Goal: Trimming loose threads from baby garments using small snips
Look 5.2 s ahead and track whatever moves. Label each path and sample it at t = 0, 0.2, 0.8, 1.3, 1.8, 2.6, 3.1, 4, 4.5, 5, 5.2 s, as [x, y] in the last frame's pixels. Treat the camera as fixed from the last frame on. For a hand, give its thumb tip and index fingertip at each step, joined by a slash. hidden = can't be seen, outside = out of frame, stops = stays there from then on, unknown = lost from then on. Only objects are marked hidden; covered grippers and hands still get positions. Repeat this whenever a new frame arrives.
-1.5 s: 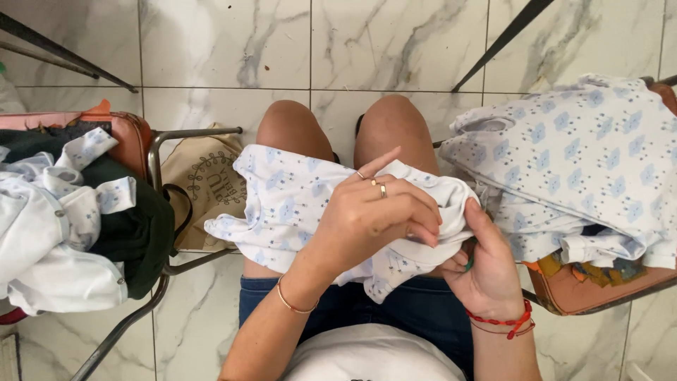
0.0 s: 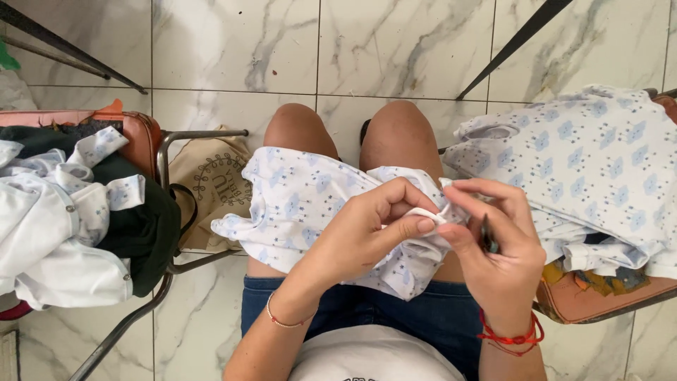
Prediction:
white baby garment with blue cloud print: [341, 212] [336, 213] [362, 210] [430, 217] [366, 195] [368, 224] [367, 224] [369, 213] [371, 213] [375, 207] [369, 207]
small green-handled thread snips: [488, 235] [527, 221] [527, 236] [625, 315] [523, 242] [488, 224] [494, 239] [509, 271] [602, 199] [468, 233] [491, 224]
left hand: [429, 219]/[431, 214] [426, 218]/[428, 217] [436, 247]/[410, 231] [378, 191]/[409, 203] [455, 240]/[410, 240] [392, 210]/[395, 203] [428, 262]/[423, 242] [427, 229]/[419, 220] [430, 219]/[419, 217] [415, 237]/[410, 163] [401, 239]/[399, 176]
right hand: [450, 218]/[449, 198] [474, 205]/[472, 207] [479, 204]/[508, 221] [572, 244]/[585, 278] [476, 233]/[495, 250] [467, 246]/[448, 243] [490, 254]/[483, 250] [454, 263]/[468, 229] [553, 166]/[543, 177] [437, 231]/[445, 224] [464, 219]/[462, 225]

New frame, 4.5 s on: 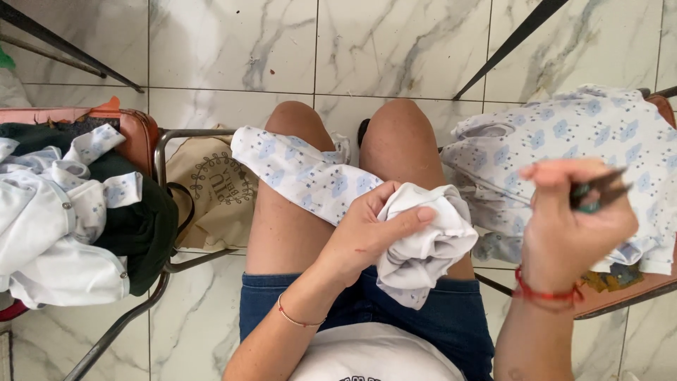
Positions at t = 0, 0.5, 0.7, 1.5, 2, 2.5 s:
white baby garment with blue cloud print: [370, 206] [375, 200] [369, 201] [369, 217] [396, 202] [442, 231]
small green-handled thread snips: [597, 192] [466, 226] [489, 217] [479, 205] [504, 253] [524, 269]
left hand: [429, 212]/[418, 210] [414, 228]/[409, 157] [400, 232]/[398, 170] [407, 271]/[413, 239] [423, 222]/[401, 226] [414, 274]/[419, 239]
right hand: [550, 159]/[540, 170] [436, 224]/[444, 217] [462, 212]/[460, 218] [459, 215]/[445, 202] [500, 259]/[470, 246] [488, 261]/[487, 255]

